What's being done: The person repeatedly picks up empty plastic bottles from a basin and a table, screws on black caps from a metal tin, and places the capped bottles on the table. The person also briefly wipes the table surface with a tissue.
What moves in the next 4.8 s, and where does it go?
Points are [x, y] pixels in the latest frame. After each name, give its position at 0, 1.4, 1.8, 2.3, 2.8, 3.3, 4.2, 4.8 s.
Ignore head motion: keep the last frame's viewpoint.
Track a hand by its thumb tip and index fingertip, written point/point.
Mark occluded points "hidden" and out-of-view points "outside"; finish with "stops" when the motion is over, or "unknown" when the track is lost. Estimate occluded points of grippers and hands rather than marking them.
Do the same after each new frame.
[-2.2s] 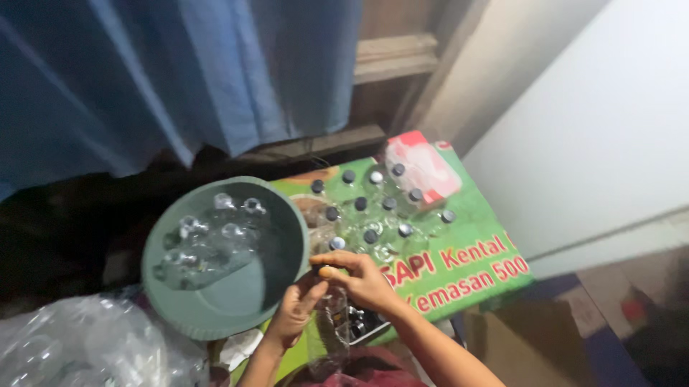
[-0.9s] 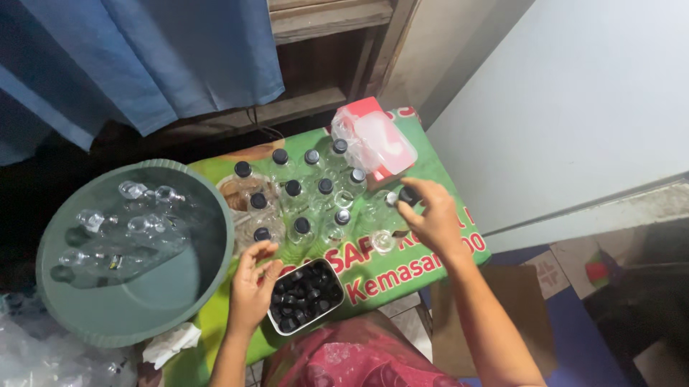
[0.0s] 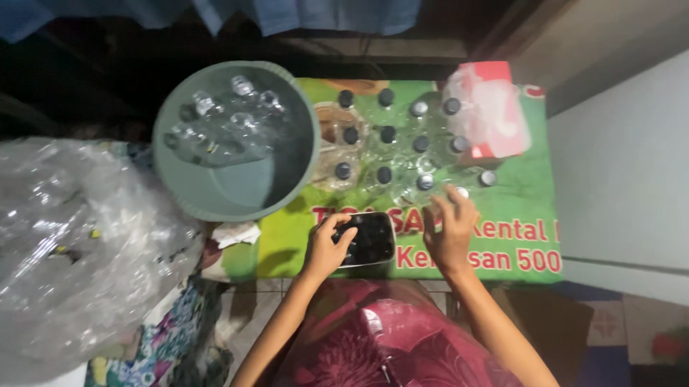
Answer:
clear plastic bottle: [248, 135] [248, 135] [247, 145] [280, 231] [277, 247] [291, 243] [478, 229] [459, 221]
black bottle cap: hidden hidden [318, 208] [277, 156] [274, 175] [313, 180] [504, 216] [482, 207]
left hand: [355, 229]/[348, 218] [266, 142]/[243, 119] [258, 134]/[240, 116] [262, 177]/[286, 171] [274, 196]/[292, 193] [268, 195]/[285, 174] [375, 234]/[375, 223] [372, 232]/[372, 221]
right hand: [426, 210]/[435, 196] [333, 237]/[340, 218] [311, 216]/[315, 198] [288, 166]/[284, 144] [284, 181]/[278, 166] [304, 192]/[313, 170] [491, 221]/[508, 204] [466, 216]/[486, 195]

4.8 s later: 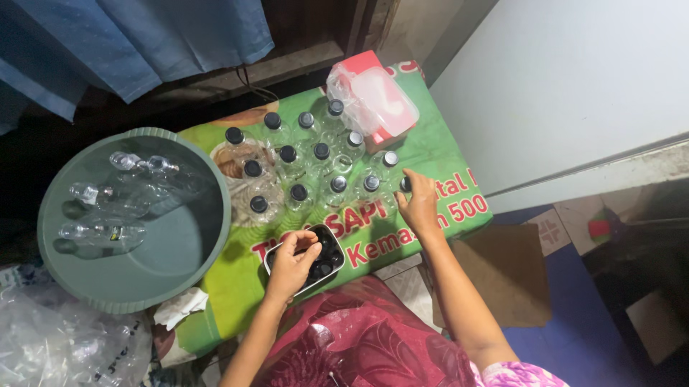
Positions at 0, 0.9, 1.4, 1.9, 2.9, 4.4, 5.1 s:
clear plastic bottle: [104, 233] [104, 233] [104, 233] [125, 230] [220, 299] [422, 173] [432, 162]
black bottle cap: hidden hidden hidden [276, 262] [198, 213] [473, 154] [449, 141]
left hand: [317, 247]/[314, 236] [267, 239]/[268, 237] [145, 231]/[87, 241] [146, 220]/[87, 224] [194, 286]/[211, 244] [253, 256]/[255, 234] [327, 240]/[324, 222]
right hand: [397, 196]/[405, 171] [326, 257]/[319, 249] [320, 240]/[307, 231] [276, 260]/[266, 258] [197, 222]/[186, 207] [443, 159]/[472, 146] [443, 147]/[453, 136]

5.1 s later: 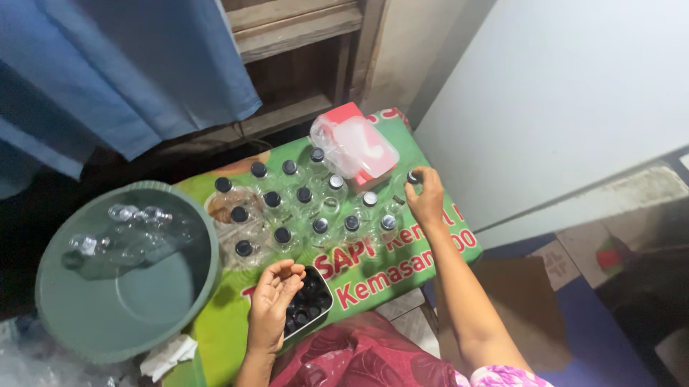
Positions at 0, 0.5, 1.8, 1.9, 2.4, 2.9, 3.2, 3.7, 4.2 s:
clear plastic bottle: [402, 198] [388, 199] [390, 207] [388, 201] stops
clear plastic bottle: [168, 229] [168, 229] [168, 229] [168, 229] [168, 229] [168, 229] [168, 229] [168, 229] [129, 225]
black bottle cap: [415, 177] [398, 179] stops
left hand: [294, 281]/[291, 264] [304, 285]/[298, 269] [304, 283]/[298, 268] [301, 282]/[295, 268] [254, 311]/[248, 304] [221, 315]/[217, 309] [191, 288]/[184, 284] [174, 221]/[154, 192] [126, 227]/[114, 212]
right hand: [408, 183]/[416, 173] [391, 191]/[400, 175] [397, 200]/[400, 173] [404, 194]/[404, 169] [311, 310]/[299, 305] [311, 301]/[306, 297] [311, 282]/[307, 278] [278, 292]/[274, 289] [253, 323]/[254, 315]

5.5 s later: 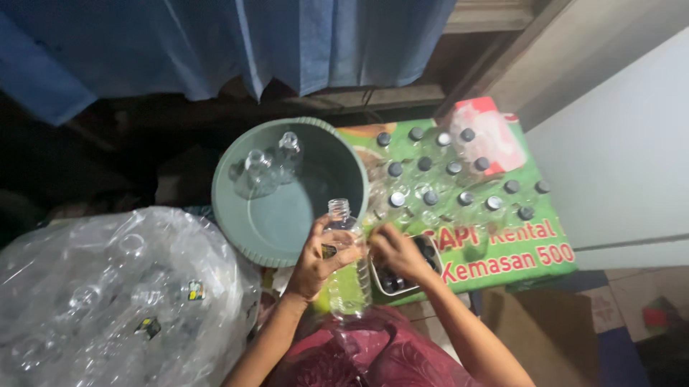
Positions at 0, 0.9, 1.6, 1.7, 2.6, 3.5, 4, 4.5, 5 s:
clear plastic bottle: [346, 260] [361, 269] [350, 272] [352, 270] [481, 244] stops
clear plastic bottle: [259, 175] [259, 175] [259, 175] [259, 175] [259, 175] [259, 175] [259, 175] [267, 176] [311, 184]
black bottle cap: hidden [372, 229] [365, 235] [372, 236] [499, 236] [507, 236] stops
left hand: [355, 256]/[341, 217] [379, 291]/[360, 237] [373, 289]/[358, 248] [374, 288]/[356, 248] [439, 269]/[432, 249] [406, 258]/[399, 248] [315, 211]/[299, 201] [283, 172]/[252, 162] [298, 163]/[294, 150]
right hand: [376, 239]/[374, 240] [380, 202]/[358, 225] [345, 243]/[357, 231] [351, 253]/[360, 222] [486, 239]/[499, 228] [403, 285]/[404, 276] [409, 267]/[406, 256] [394, 272]/[393, 256] [415, 234]/[413, 219]

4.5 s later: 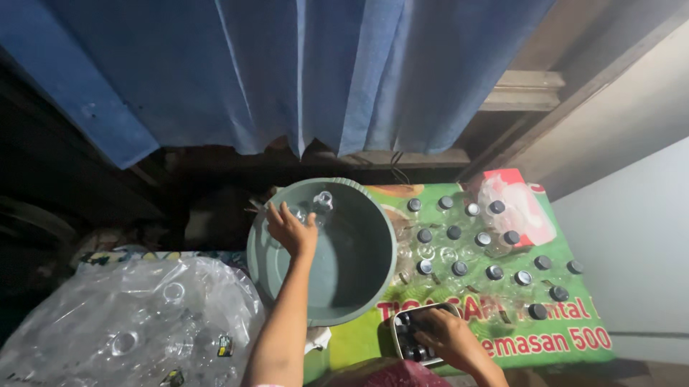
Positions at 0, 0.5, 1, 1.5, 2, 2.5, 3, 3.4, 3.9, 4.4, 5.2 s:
clear plastic bottle: [296, 220] [342, 238] [403, 360] [404, 372] [410, 365] [533, 334] [538, 322] [489, 316] [489, 309] stops
black bottle cap: hidden [440, 291] [407, 285] [404, 298] [423, 298] [585, 310] [578, 314] [511, 304] [505, 296] [509, 301] [509, 301]
metal tin of black caps: [427, 334] [427, 334] [427, 334] [427, 334] [427, 334] [427, 334] [415, 326] [385, 327] [383, 325] [394, 329] [394, 329]
left hand: [312, 218]/[284, 206] [332, 217]/[329, 204] [411, 323]/[413, 297] [413, 325]/[417, 299] [400, 318]/[393, 290] [418, 320]/[408, 304] [394, 336]/[381, 321] [356, 337]/[351, 327] [355, 340]/[338, 323] [385, 305]/[380, 301] [340, 221]/[321, 196]
right hand: [418, 336]/[417, 318] [444, 299]/[442, 283] [415, 289]/[407, 273] [412, 301]/[402, 288] [414, 315]/[421, 289] [558, 312]/[587, 297] [555, 320]/[579, 299] [500, 312]/[509, 293] [493, 300]/[502, 283] [417, 332]/[413, 321] [400, 288]/[384, 281]

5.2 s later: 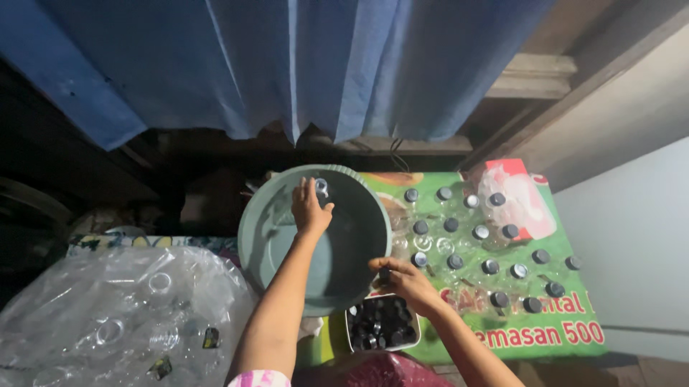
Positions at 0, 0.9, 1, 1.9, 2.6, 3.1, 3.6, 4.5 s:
clear plastic bottle: [319, 202] [302, 218] [301, 218] [373, 266] [383, 335] [418, 337] [464, 293] [440, 300]
black bottle cap: [383, 273] [364, 248] [363, 250] [400, 219] [387, 271] [440, 282] [465, 273] hidden
left hand: [331, 205]/[312, 179] [332, 228]/[336, 212] [333, 231]/[338, 214] [398, 268]/[383, 224] [392, 325]/[388, 284] [425, 337]/[420, 279] [416, 304]/[403, 275] [391, 320]/[377, 305]
right hand: [389, 274]/[373, 266] [372, 241]/[361, 240] [369, 243]/[359, 243] [395, 233]/[398, 208] [386, 284]/[380, 262] [423, 300]/[426, 274] [455, 281]/[461, 265] [431, 297]/[431, 284]

